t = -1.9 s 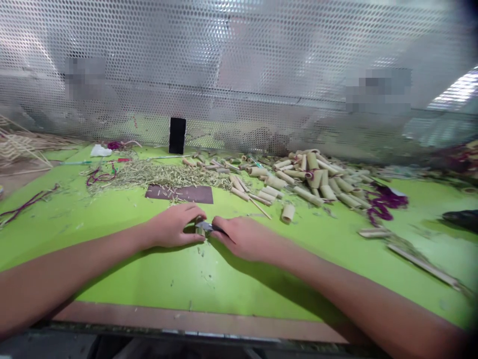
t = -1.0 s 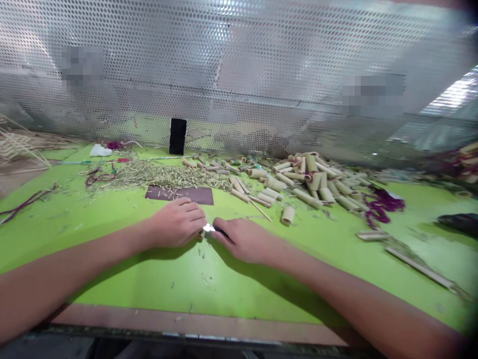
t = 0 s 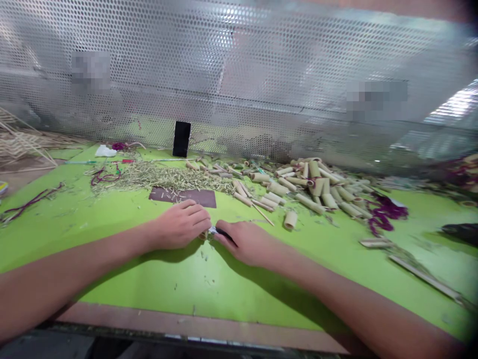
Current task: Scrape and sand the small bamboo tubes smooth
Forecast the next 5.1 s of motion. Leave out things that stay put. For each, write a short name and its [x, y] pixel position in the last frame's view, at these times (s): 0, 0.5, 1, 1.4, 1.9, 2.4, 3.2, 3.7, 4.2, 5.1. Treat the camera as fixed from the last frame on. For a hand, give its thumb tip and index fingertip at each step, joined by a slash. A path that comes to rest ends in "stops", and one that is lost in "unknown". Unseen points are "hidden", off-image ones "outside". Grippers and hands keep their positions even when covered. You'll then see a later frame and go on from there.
small dark-handled knife: [218, 231] [214, 230] [213, 229] [211, 226] [215, 228] [215, 231] [217, 231] [216, 231] [214, 230] [211, 225]
left hand: [203, 225]/[206, 226] [190, 200]/[189, 202] [205, 242]/[212, 219] [207, 243]/[208, 224] [205, 241]/[209, 226] [205, 242]/[210, 224] [202, 236]/[204, 228] [206, 227]/[201, 229] [202, 206]/[197, 208] [204, 240]/[209, 221]
right hand: [215, 234]/[220, 238] [214, 234]/[219, 239] [213, 234]/[218, 236] [212, 229]/[218, 231] [214, 232]/[221, 233] [215, 236]/[220, 237] [213, 235]/[221, 240] [214, 235]/[222, 239] [215, 236]/[221, 239] [210, 228]/[215, 227]

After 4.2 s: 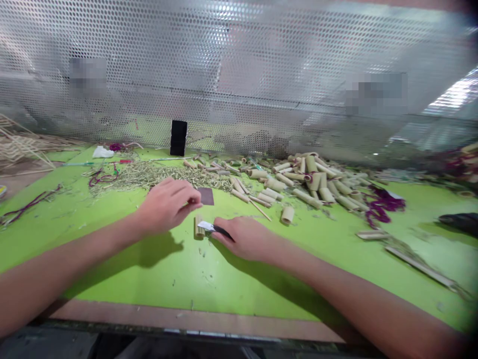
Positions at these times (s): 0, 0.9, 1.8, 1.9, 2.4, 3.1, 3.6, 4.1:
left hand: [200, 203]/[196, 206] [204, 238]/[208, 219] [203, 240]/[207, 226] [203, 242]/[207, 223] [202, 240]/[207, 229] [205, 237]/[205, 229] [204, 229]/[200, 230] [201, 222]/[204, 229]
right hand: [214, 233]/[220, 236] [209, 226]/[214, 225] [214, 235]/[219, 237] [212, 232]/[219, 234] [213, 235]/[219, 235] [214, 238]/[220, 239] stops

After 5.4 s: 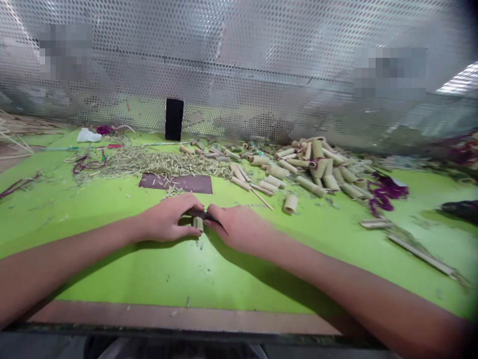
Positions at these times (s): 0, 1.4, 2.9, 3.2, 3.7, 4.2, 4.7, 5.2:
left hand: [200, 233]/[202, 215] [201, 219]/[198, 220] [200, 231]/[205, 220] [200, 233]/[207, 206] [203, 232]/[205, 212] [201, 233]/[208, 218] [200, 233]/[203, 217] [200, 235]/[211, 220]
right hand: [208, 220]/[213, 220] [212, 230]/[219, 234] [212, 226]/[219, 229] [213, 226]/[220, 229] [210, 217]/[216, 219] [211, 223]/[218, 226] [207, 223]/[213, 223] [212, 227]/[218, 231]

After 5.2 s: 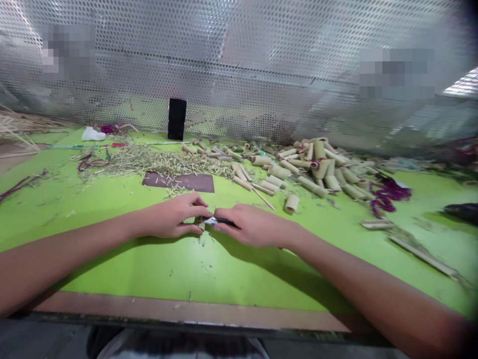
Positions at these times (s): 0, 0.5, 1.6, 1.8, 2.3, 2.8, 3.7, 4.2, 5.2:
left hand: [201, 234]/[213, 220] [202, 234]/[201, 221] [201, 240]/[200, 211] [196, 236]/[207, 212] [201, 234]/[205, 221] [201, 223]/[201, 222] [189, 196]/[199, 188] [202, 226]/[201, 222] [198, 231]/[206, 204]

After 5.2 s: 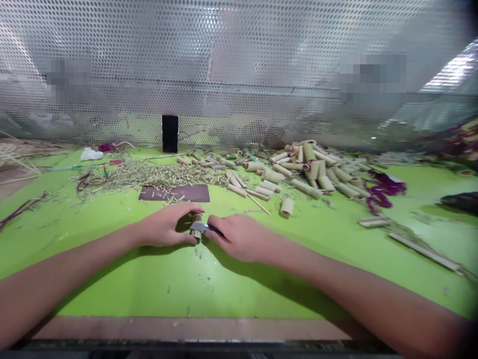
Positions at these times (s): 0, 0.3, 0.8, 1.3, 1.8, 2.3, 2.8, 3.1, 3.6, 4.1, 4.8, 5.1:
left hand: [196, 242]/[203, 213] [197, 242]/[205, 216] [200, 244]/[201, 227] [200, 246]/[207, 225] [200, 235]/[201, 227] [195, 224]/[200, 226] [197, 224]/[198, 225] [192, 221]/[199, 224] [183, 195]/[185, 203] [198, 241]/[205, 214] [200, 238]/[204, 225] [201, 240]/[207, 224]
right hand: [206, 231]/[213, 233] [205, 227]/[207, 224] [207, 230]/[213, 231] [210, 235]/[215, 236] [209, 232]/[216, 236] [208, 232]/[216, 237] [209, 232]/[217, 236] [210, 232]/[217, 236] [209, 231]/[215, 235] [208, 229]/[215, 230] [209, 231]/[215, 231] [209, 232]/[215, 235]

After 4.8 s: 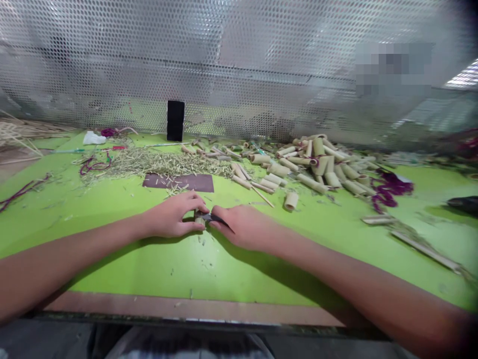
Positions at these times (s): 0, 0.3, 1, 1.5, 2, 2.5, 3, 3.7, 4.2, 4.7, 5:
left hand: [203, 227]/[207, 214] [204, 229]/[210, 213] [194, 192]/[196, 195] [203, 233]/[212, 205] [209, 232]/[210, 211] [207, 232]/[210, 217] [205, 216]/[206, 216] [187, 190]/[193, 190] [204, 228]/[211, 203] [203, 228]/[205, 210] [204, 229]/[208, 206]
right hand: [211, 221]/[217, 221] [212, 222]/[217, 225] [213, 223]/[219, 226] [211, 218]/[215, 217] [214, 216]/[220, 217] [213, 223]/[218, 225] [213, 222]/[218, 225] [213, 220]/[220, 225] [209, 211]/[214, 211] [209, 221]/[215, 221] [210, 211]/[216, 211]

